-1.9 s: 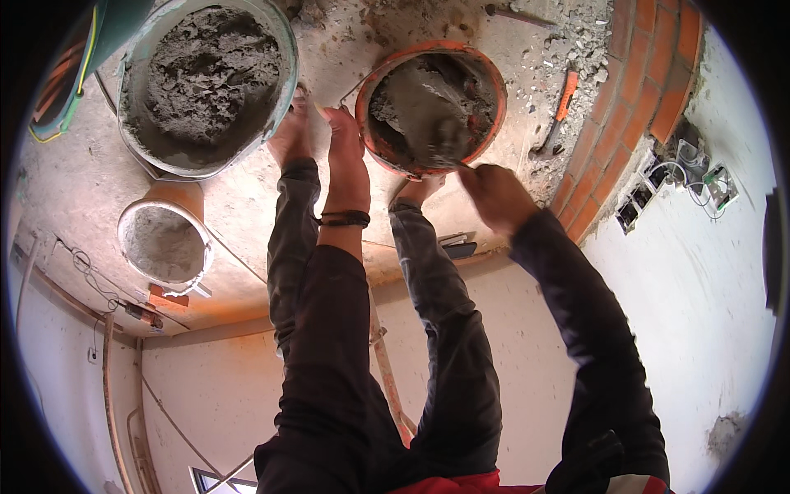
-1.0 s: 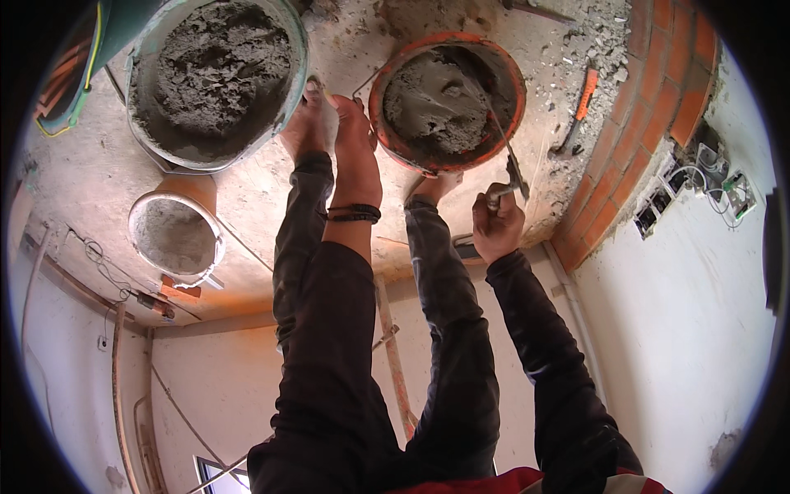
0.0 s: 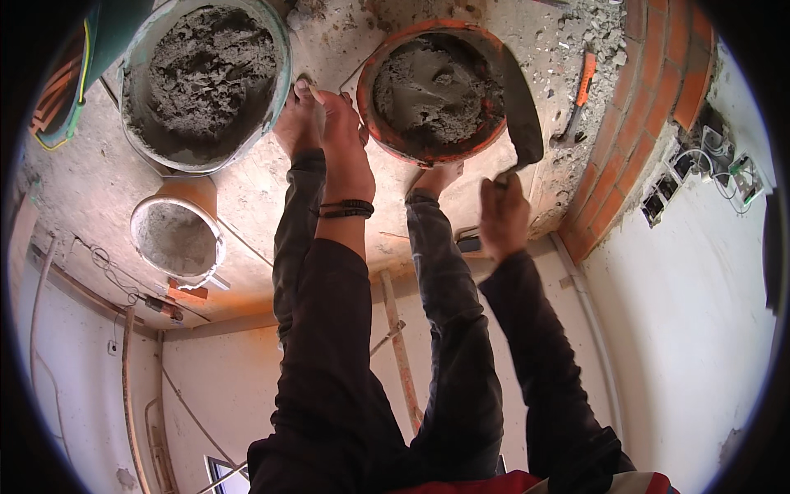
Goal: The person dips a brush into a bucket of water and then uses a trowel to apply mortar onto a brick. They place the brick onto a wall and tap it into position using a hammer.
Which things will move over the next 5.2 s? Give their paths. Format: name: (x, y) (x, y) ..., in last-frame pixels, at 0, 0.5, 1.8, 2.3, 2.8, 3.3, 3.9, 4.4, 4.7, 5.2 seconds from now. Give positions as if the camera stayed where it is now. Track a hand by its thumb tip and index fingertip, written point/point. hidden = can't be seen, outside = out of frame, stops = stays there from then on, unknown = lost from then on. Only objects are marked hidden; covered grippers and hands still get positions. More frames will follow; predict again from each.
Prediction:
steel trowel with wooden handle: (523, 130) (470, 124) (466, 130) (520, 139) (435, 152) (476, 118) (481, 161) (522, 116) (497, 108) (461, 99)
orange mortar bucket with wire handle: (434, 94) (442, 95) (440, 94) (446, 93) (444, 95) (440, 94) (452, 86) (486, 59) (472, 41) (472, 41)
left hand: (318, 91)/(343, 91) (328, 86)/(343, 89) (315, 101)/(350, 96) (342, 91)/(368, 100) (356, 96)/(369, 117) (352, 85)/(380, 112) (540, 131)/(512, 160) (515, 41)/(496, 46) (296, 68)/(269, 52) (336, 178)/(334, 169)
right hand: (487, 179)/(495, 182) (466, 165)/(467, 158) (499, 156)/(511, 188) (547, 167)/(554, 169) (468, 155)/(471, 176) (494, 155)/(494, 188) (487, 186)/(493, 191) (516, 179)/(527, 168) (511, 159)/(520, 146) (489, 134)/(493, 121)

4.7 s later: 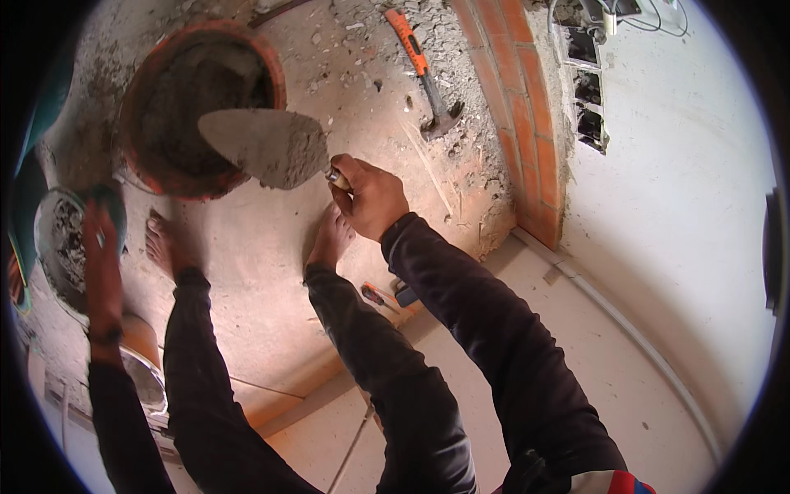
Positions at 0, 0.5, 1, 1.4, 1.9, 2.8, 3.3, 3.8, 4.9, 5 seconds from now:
steel trowel with wooden handle: (281, 148) (276, 158) (351, 84) (267, 94) (248, 67) (272, 120) (245, 127) (241, 115) (229, 147) (228, 142)
left hand: (110, 226)/(107, 215) (202, 292)/(213, 281) (227, 210)/(217, 189) (209, 228)/(199, 204) (223, 235)/(213, 213) (225, 237)/(218, 221) (228, 239)/(222, 225) (230, 241)/(226, 229) (220, 238)/(218, 230) (219, 240)/(218, 232)
right hand: (340, 189)/(336, 168) (333, 172)/(327, 157) (372, 150)/(385, 139) (330, 116)/(354, 116) (312, 85)/(327, 85) (307, 119)/(357, 121) (269, 137)/(299, 138) (287, 135)/(302, 121) (272, 139)/(293, 136) (278, 150)/(288, 143)

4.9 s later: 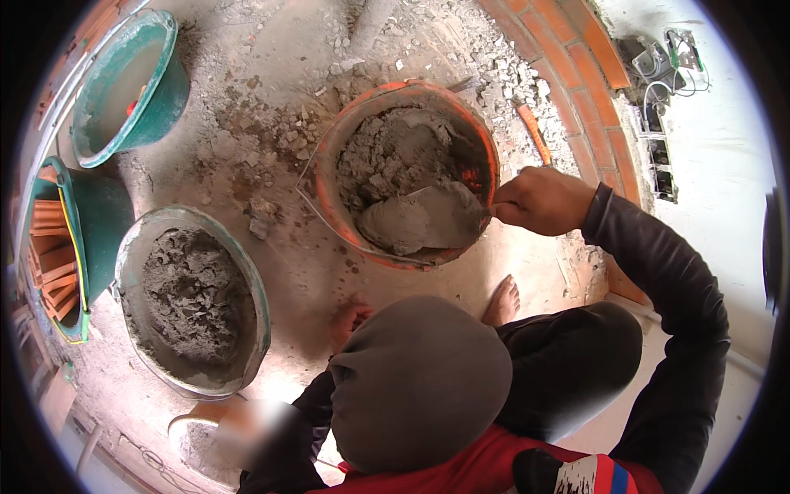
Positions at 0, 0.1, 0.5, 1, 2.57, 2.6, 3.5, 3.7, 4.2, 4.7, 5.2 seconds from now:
steel trowel with wooden handle: (438, 216) (434, 212) (487, 192) (598, 200) (610, 214) (609, 214) (601, 218) stops
white cable with plug end: (647, 89) (647, 89) (647, 89) (647, 89) (647, 89) (647, 89) (671, 72) (666, 58) (651, 31) (638, 32) (639, 39)
left hand: (373, 320)/(369, 311) (369, 321)/(367, 313) (347, 307)/(347, 304) (311, 305)/(312, 308) (593, 101)/(552, 97) (608, 95)/(573, 84) (657, 72)/(660, 70) (661, 53)/(653, 43) (649, 27)/(642, 22) (631, 30)/(625, 24) (628, 35)/(617, 26)
right hand: (501, 210)/(506, 210) (500, 221)/(497, 217) (533, 221)/(538, 218) (627, 240)/(629, 231) (633, 247)/(635, 241) (632, 247)/(634, 241) (621, 251)/(621, 245) stops

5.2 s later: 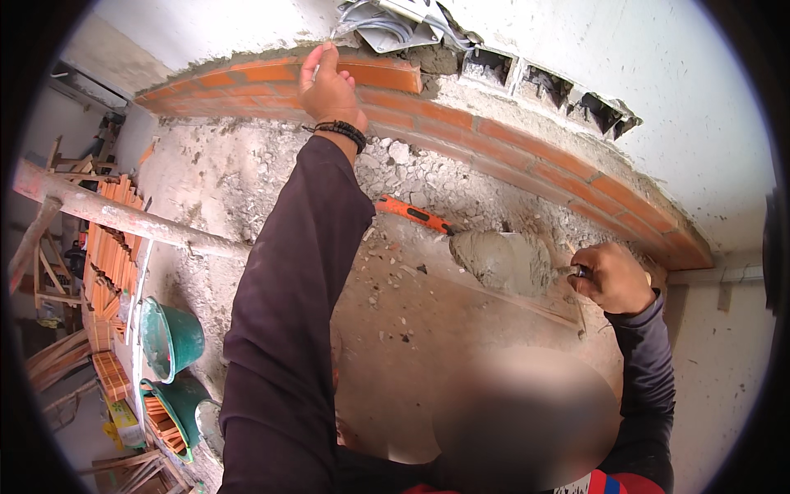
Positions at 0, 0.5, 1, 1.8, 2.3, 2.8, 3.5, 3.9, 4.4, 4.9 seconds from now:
steel trowel with wooden handle: (518, 264) (511, 246) (514, 121) (499, 123) (511, 164) (557, 144) (574, 155) (561, 162) (524, 126) (491, 112)
white cable with plug end: (342, 27) (332, 62) stops
left hand: (329, 45)/(325, 48) (282, 150)/(285, 135) (293, 460)/(287, 423) (291, 465)/(289, 425) (282, 474)/(286, 432) (285, 472)/(289, 431) (281, 470)/(287, 427) (279, 466)/(285, 423) (284, 460)/(291, 417) (281, 471)/(288, 425)
right hand: (577, 284)/(580, 271) (582, 264)/(584, 249) (560, 137)/(566, 143) (538, 150)/(552, 164) (564, 206)/(575, 202) (594, 168)/(600, 172) (616, 184)/(623, 187) (595, 208)/(601, 217) (562, 146)/(577, 151) (524, 127)/(542, 128)

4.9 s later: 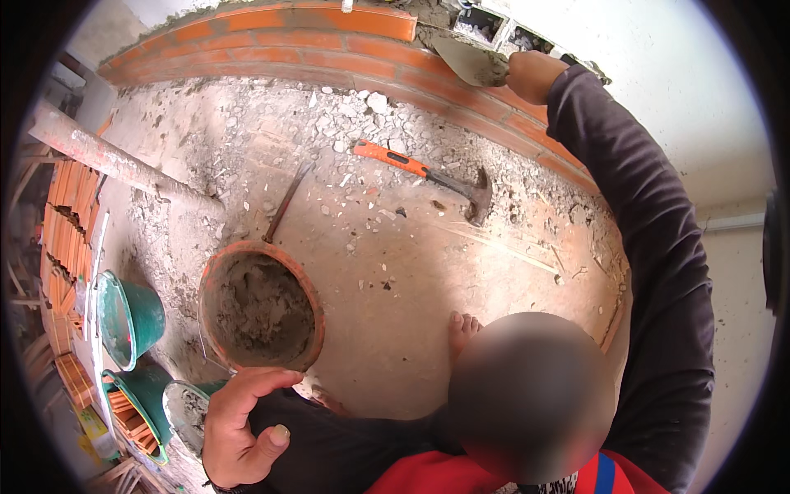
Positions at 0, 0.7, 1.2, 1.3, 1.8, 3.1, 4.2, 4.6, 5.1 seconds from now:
steel trowel with wooden handle: (476, 64) (471, 58) (442, 114) (439, 126) (452, 104) (535, 130) (365, 286) (247, 285) (258, 298)
left hand: (292, 434)/(286, 377) (286, 445)/(281, 384) (279, 422)/(278, 371) (283, 410)/(280, 362) (283, 381)/(275, 343) (307, 410)/(281, 367) outside outside outside
right hand: (507, 78)/(522, 82) (514, 72)/(515, 74) (472, 148)/(475, 157) (448, 140)/(451, 149) (470, 138)/(470, 144) (554, 167)/(556, 175) (418, 277)/(430, 262) (269, 284)/(259, 270) (278, 283)/(271, 273)

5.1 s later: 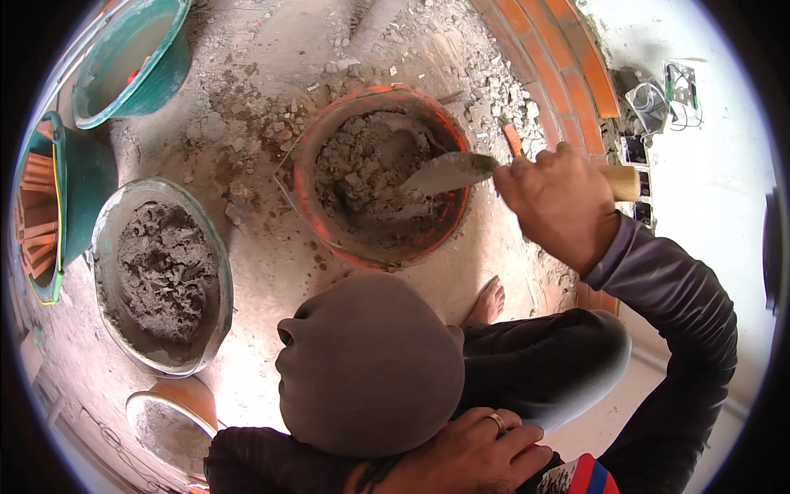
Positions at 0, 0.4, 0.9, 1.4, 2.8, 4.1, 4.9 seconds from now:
steel trowel with wooden handle: (454, 173) (434, 216) (552, 208) (617, 231) (605, 232) (616, 240) (597, 220)
left hand: (524, 487)/(548, 462) (535, 464)/(560, 435) (552, 402)/(554, 366) (549, 330)/(543, 294) (537, 315)/(531, 279) (551, 335)/(558, 298) (542, 330)/(542, 294)
right hand: (521, 189)/(518, 176) (496, 219)/(498, 210) (588, 258)/(590, 252) (622, 262)/(618, 267) (607, 259)/(602, 265) (615, 271)/(613, 275) (576, 246)/(578, 250)

